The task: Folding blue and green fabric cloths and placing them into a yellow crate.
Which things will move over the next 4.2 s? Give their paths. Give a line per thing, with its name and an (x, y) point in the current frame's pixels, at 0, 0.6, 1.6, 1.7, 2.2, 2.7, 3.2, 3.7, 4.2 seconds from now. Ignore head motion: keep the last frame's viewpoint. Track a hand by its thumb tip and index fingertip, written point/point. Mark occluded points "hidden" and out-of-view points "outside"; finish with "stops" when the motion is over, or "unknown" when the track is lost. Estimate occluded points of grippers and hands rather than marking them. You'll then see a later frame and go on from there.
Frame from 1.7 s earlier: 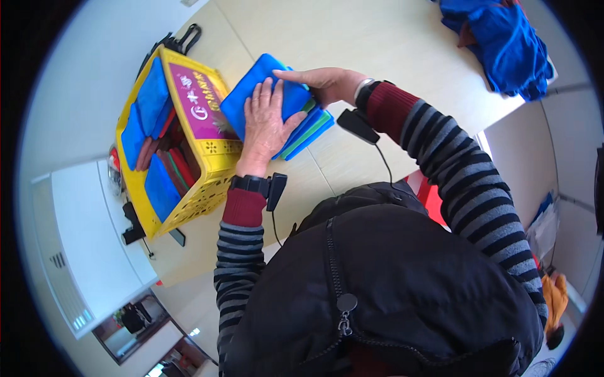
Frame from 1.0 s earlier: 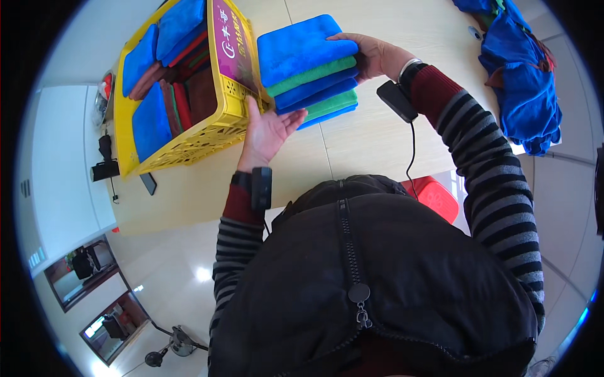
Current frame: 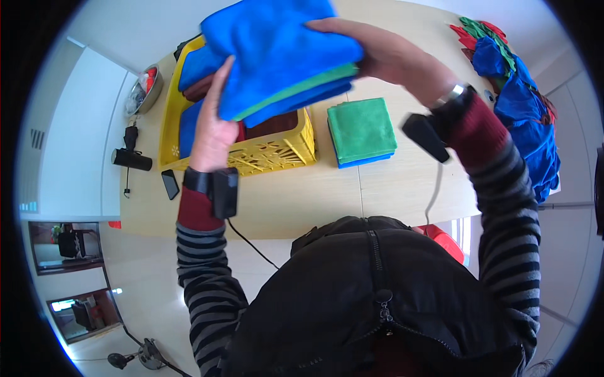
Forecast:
stack of folded cloths with blue top: (281, 57) (244, 93) (257, 108) (262, 109) (262, 99) stops
stack of folded cloths with green top: (361, 131) (361, 131) (361, 131) (361, 131) (361, 131) (362, 132) (380, 135) (231, 66) (187, 111)
left hand: (221, 69)/(233, 58) (224, 97)/(236, 96) (246, 126)/(248, 94) (253, 125)/(257, 93) (262, 153)/(272, 139) (352, 130)/(349, 130) (373, 131)/(372, 134) (187, 72)/(206, 66) (166, 117)/(178, 117)
right hand: (311, 28)/(305, 38) (243, 78)/(266, 79) (274, 122)/(275, 95) (274, 124)/(280, 100) (364, 92)/(368, 85) (382, 126)/(381, 135) (408, 130)/(396, 136) (252, 34)/(247, 45) (181, 99)/(198, 108)

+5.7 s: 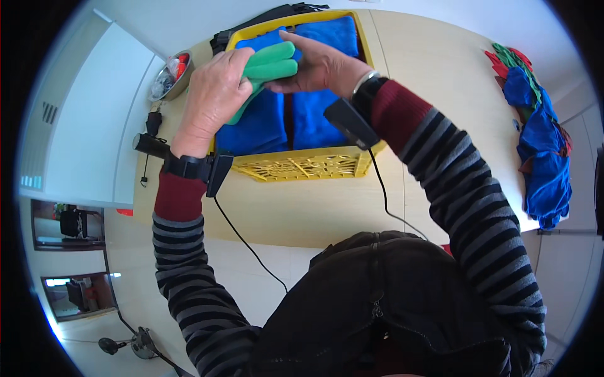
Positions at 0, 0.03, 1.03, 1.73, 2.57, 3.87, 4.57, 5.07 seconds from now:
stack of folded cloths with green top: (264, 71) (271, 66) (335, 101) (335, 107) stops
left hand: (236, 78)/(245, 55) (242, 73)/(253, 50) (326, 124)/(325, 105) (277, 137)/(272, 103) (354, 103)/(357, 78) (387, 218)/(384, 214) (384, 216)/(384, 214) (390, 216)/(380, 218)
right hand: (276, 39)/(269, 67) (280, 33)/(273, 59) (330, 108)/(321, 83) (330, 146)/(319, 105) (377, 158)/(368, 139) (427, 309)/(422, 307) (441, 275)/(440, 265) (489, 253)/(487, 242)

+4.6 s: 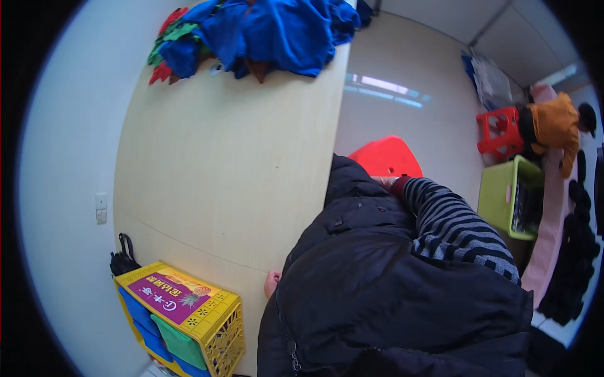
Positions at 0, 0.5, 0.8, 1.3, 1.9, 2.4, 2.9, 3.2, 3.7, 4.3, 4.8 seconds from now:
blue cloth: (288, 36) (288, 36) (288, 36) (288, 36) (278, 35) (275, 138) (276, 168) (279, 167) (280, 166) (281, 165) (291, 159)
left hand: (283, 276)/(280, 276) (283, 273)/(283, 281) (286, 268)/(285, 279) (277, 239)/(273, 249) (321, 173)/(314, 175) (272, 170)/(270, 164) (286, 208)/(275, 212) (288, 213)/(277, 214) (284, 211)/(274, 212) (282, 221)/(276, 214) (284, 218)/(277, 219)
right hand: (373, 205)/(363, 199) (366, 132)/(353, 131) (343, 117)/(345, 127) (361, 97)/(359, 105) (286, 2)/(288, 1) (310, 164)/(307, 162) (308, 129)/(298, 128) (315, 155)/(298, 151) (315, 156)/(302, 160) (314, 142)/(300, 145) (347, 143)/(343, 147)

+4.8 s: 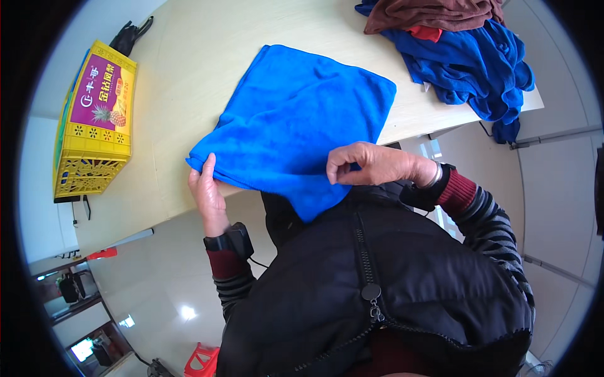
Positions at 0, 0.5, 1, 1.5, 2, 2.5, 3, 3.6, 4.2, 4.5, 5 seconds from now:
blue cloth: (297, 123) (288, 120) (283, 130) (287, 130) (282, 129) (284, 131) (278, 118) (222, 13) (268, 61) (243, 55) (257, 25)
left hand: (208, 153)/(207, 146) (202, 132)/(204, 125) (203, 104)/(198, 93) (210, 101)/(203, 98) (195, 119)/(194, 124) (200, 109)/(195, 111) (170, 117)/(164, 120) (50, 125)/(45, 134) (79, 125)/(83, 119) (72, 130)/(82, 120) (117, 28)/(121, 28)
right hand: (343, 182)/(332, 179) (378, 108)/(376, 90) (338, 69)/(335, 57) (333, 58)/(329, 53) (337, 54)/(335, 51) (328, 55)/(323, 53) (336, 33)/(331, 30) unknown

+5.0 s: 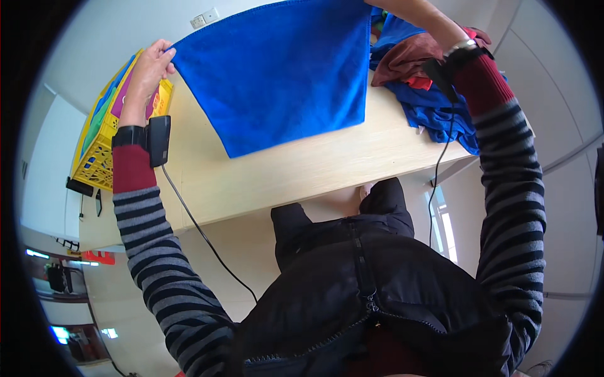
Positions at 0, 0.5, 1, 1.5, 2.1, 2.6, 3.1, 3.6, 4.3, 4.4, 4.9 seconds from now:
blue cloth: (283, 75) (295, 110) (303, 146) (301, 145) (301, 145) (301, 145) (301, 145) (301, 145) (302, 148) (300, 143) (298, 132)
left hand: (176, 50)/(178, 51) (216, 154)/(216, 150) (243, 201)/(241, 199) (265, 141)/(254, 122) (272, 120)/(264, 106) (266, 128)/(254, 111) (259, 182)/(245, 162) (284, 202)/(270, 177) (244, 209)/(246, 201) (232, 197)/(231, 192) (240, 127)/(237, 129)
right hand: outside (372, 115)/(367, 112) (380, 163)/(377, 164) (296, 131)/(300, 107) (288, 109)/(295, 91) (319, 118)/(327, 96) (348, 151)/(354, 126) (353, 170)/(353, 143) (371, 177)/(361, 161) (372, 155)/(365, 145) (336, 96)/(344, 93)

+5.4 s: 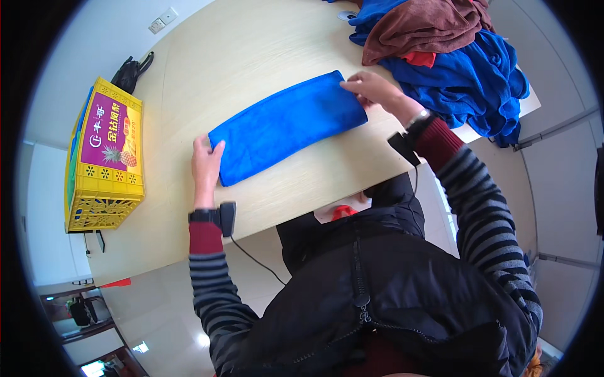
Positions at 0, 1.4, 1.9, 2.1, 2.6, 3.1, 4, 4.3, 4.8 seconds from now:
blue cloth: (286, 125) (296, 151) stops
left hand: (219, 145)/(206, 138) (291, 191)/(278, 166) (275, 171)/(261, 149) (264, 172)/(251, 153) outside outside (272, 155)/(262, 132) (296, 178)/(297, 154) outside
right hand: (339, 86)/(344, 83) (316, 182)/(314, 149) (307, 158)/(304, 128) (329, 134)/(329, 107) (330, 137)/(325, 113) (286, 161)/(281, 130) (305, 130)/(307, 102) (313, 154)/(312, 120) (314, 181)/(298, 152)

